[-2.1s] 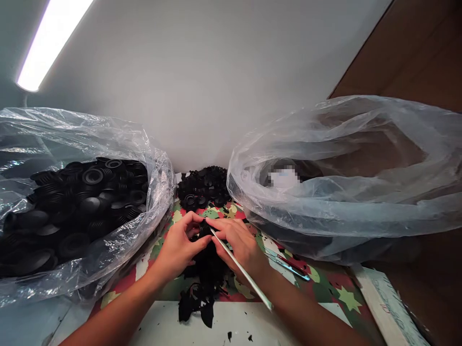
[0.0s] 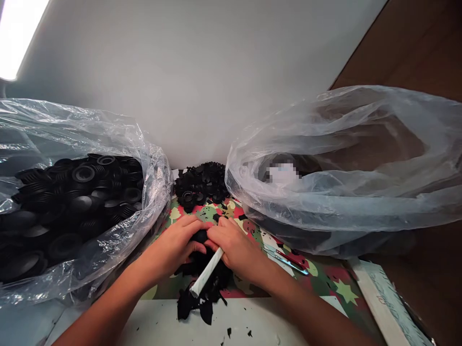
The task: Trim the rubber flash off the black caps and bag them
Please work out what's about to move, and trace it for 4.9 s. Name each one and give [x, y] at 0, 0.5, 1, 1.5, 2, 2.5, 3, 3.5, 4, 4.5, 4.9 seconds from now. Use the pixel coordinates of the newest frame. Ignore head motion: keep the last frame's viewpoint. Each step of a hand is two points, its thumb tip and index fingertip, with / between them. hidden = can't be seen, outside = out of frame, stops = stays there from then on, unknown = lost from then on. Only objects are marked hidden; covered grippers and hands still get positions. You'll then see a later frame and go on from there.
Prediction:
white-handled trimming knife: [207, 271] [200, 317] [229, 252] [217, 249] [208, 307] [219, 248] [218, 245] [216, 244] [212, 237] [227, 217] [243, 218]
black ribbed rubber cap: [200, 236] [184, 215] [204, 225] [201, 228] [195, 219] [199, 227] [203, 228] [200, 229] [205, 231] [204, 225] [201, 219]
left hand: [202, 244]/[214, 234] [197, 206]/[194, 220] [215, 229]/[209, 217] [205, 231]/[210, 227] [201, 211]/[197, 216] [207, 223]/[205, 221] [210, 235]/[212, 222] [207, 231]/[207, 228] [210, 234]/[212, 239] [210, 230]/[205, 215] [197, 212]/[204, 210]
right hand: [206, 239]/[214, 252] [195, 259]/[207, 273] [213, 227]/[215, 222] [212, 229]/[212, 236] [205, 248]/[207, 264] [210, 229]/[212, 229] [214, 229]/[209, 227] [216, 227]/[206, 227] [217, 224]/[217, 230] [223, 218]/[219, 222] [231, 218]/[228, 220]

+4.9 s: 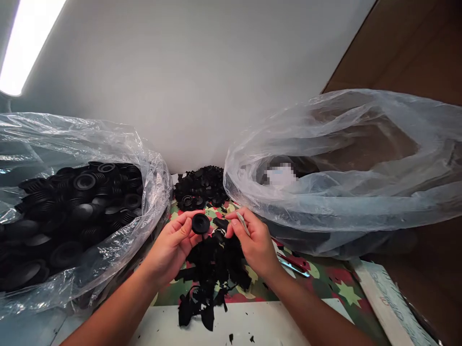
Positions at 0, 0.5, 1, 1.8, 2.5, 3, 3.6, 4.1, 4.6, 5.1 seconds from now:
white-handled trimming knife: [242, 222] [221, 238] [223, 238] [219, 238] [255, 198] [229, 222] [232, 227] [208, 261] [232, 230] [263, 219]
black ribbed rubber cap: [201, 224] [210, 224] [205, 236] [204, 243] [212, 242] [205, 230] [205, 238] [205, 240] [207, 240] [209, 238]
left hand: [196, 217]/[204, 215] [204, 222]/[204, 219] [206, 238]/[215, 226] [203, 247]/[217, 243] [212, 248]/[212, 237] [212, 238]/[209, 223] [211, 238]/[212, 231] [210, 241]/[214, 233] [215, 242]/[213, 235] [217, 248]/[212, 234]
right hand: [230, 222]/[228, 224] [212, 233]/[213, 237] [216, 232]/[210, 226] [222, 232]/[216, 245] [235, 214]/[233, 221] [220, 223]/[225, 233] [217, 231]/[209, 230] [219, 238]/[215, 250] [230, 227]/[228, 231] [237, 218]/[235, 232]

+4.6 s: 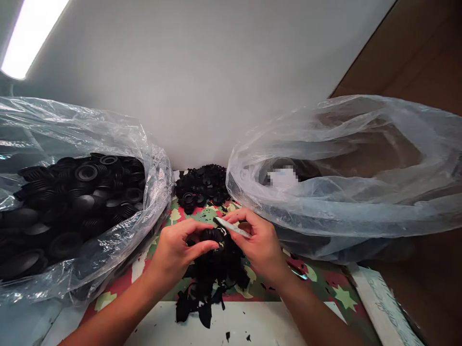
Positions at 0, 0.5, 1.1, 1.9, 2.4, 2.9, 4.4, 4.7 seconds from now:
white-handled trimming knife: [233, 228] [266, 218] [239, 218] [233, 222] [247, 211] [246, 223] [280, 226] [267, 259]
black ribbed rubber cap: [208, 236] [210, 235] [211, 230] [194, 214] [194, 216] [154, 195] hidden hidden
left hand: [216, 239]/[214, 232] [217, 245]/[213, 231] [213, 239]/[213, 225] [185, 210]/[197, 217] [189, 207]/[196, 218] [157, 205]/[162, 192] [217, 237]/[205, 225] [219, 243]/[213, 221]
right hand: [232, 225]/[229, 229] [240, 216]/[236, 230] [219, 224]/[225, 240] [225, 220]/[221, 224] [235, 210]/[227, 221] [236, 218]/[236, 236] [265, 210]/[236, 218] [227, 233]/[225, 234]

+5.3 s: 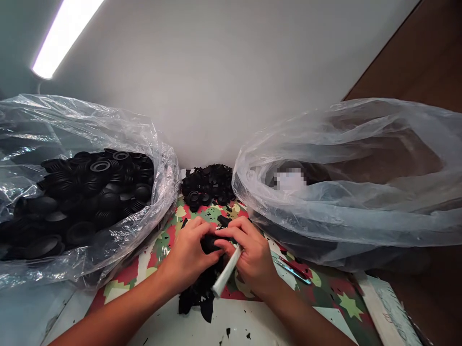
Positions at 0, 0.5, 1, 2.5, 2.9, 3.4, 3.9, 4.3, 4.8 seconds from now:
white-handled trimming knife: [228, 268] [256, 279] [242, 288] [226, 263] [231, 242] [241, 218] [278, 248] [266, 271] [261, 273]
black ribbed rubber cap: [211, 242] [206, 235] [204, 236] [214, 234] [219, 239] [212, 229] [211, 231] stops
left hand: [212, 248]/[218, 242] [216, 245]/[217, 233] [213, 244]/[213, 234] [222, 244]/[221, 229] [215, 234]/[224, 236] [215, 230]/[216, 224] [209, 229]/[215, 230] stops
right hand: [223, 235]/[213, 235] [223, 242]/[221, 246] [216, 245]/[213, 254] [223, 236]/[225, 242] [228, 239]/[228, 234] [229, 223]/[224, 223] [235, 228]/[226, 228] [225, 239]/[227, 246] [225, 237]/[222, 246]

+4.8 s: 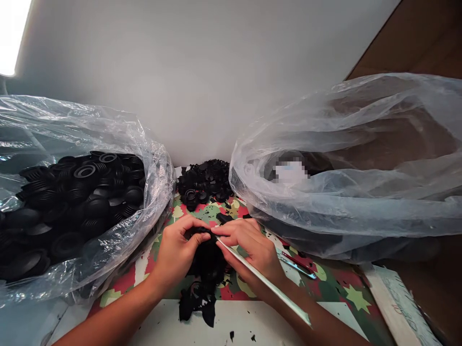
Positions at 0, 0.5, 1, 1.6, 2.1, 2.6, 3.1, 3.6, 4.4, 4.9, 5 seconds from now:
white-handled trimming knife: [262, 279] [272, 246] [264, 264] [255, 255] [272, 263] [269, 272] [259, 279] [276, 235] [257, 218] [263, 214] [243, 218]
black ribbed rubber cap: [206, 235] [205, 238] [204, 241] [206, 240] [209, 235] [207, 236] [208, 236] [207, 226] [215, 232] [212, 226] [214, 227]
left hand: [205, 232]/[210, 233] [211, 235]/[213, 237] [213, 239]/[212, 245] [212, 240]/[213, 244] [209, 233]/[211, 233] [207, 235]/[212, 235] [212, 235]/[213, 233] [215, 232]/[212, 222] [220, 241]/[215, 227] [212, 223]/[212, 217] [212, 223]/[212, 218]
right hand: [223, 240]/[220, 250] [234, 221]/[233, 230] [222, 244]/[224, 254] [233, 225]/[228, 235] [227, 237]/[229, 248] [223, 242]/[225, 254] [225, 234]/[218, 243] [229, 222]/[232, 231] [225, 226]/[227, 238] [239, 212]/[244, 239] [222, 226]/[230, 232]

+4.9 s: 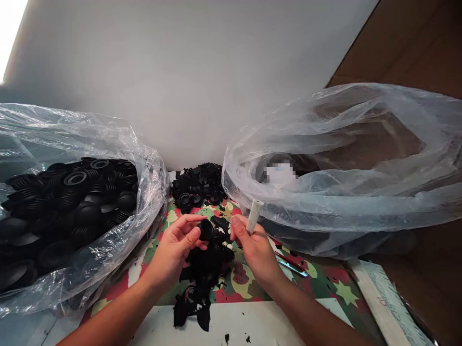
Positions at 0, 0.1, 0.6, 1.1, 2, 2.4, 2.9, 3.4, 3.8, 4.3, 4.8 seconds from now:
white-handled trimming knife: [253, 216] [235, 221] [224, 244] [225, 239] [242, 225] [245, 197] [262, 249] [255, 243] [254, 252] [260, 238] [255, 255]
black ribbed rubber cap: [205, 230] [206, 230] [199, 230] [191, 229] [204, 241] [195, 232] [197, 238] [199, 241] stops
left hand: [204, 227]/[205, 221] [204, 227]/[205, 222] [202, 221]/[193, 232] [194, 213]/[189, 227] [214, 245]/[213, 234] [201, 232]/[199, 230] [205, 238]/[195, 246] [210, 239]/[199, 249] [208, 240]/[198, 250] [208, 241]/[195, 252] [210, 244]/[194, 256]
right hand: [231, 215]/[237, 241] [215, 229]/[223, 235] [212, 249]/[223, 257] [211, 240]/[220, 251] [214, 232]/[221, 251] [224, 207]/[217, 232] [216, 236]/[217, 240] [212, 240]/[216, 246] [211, 243]/[212, 253] [217, 232]/[220, 241] [211, 243]/[212, 253]

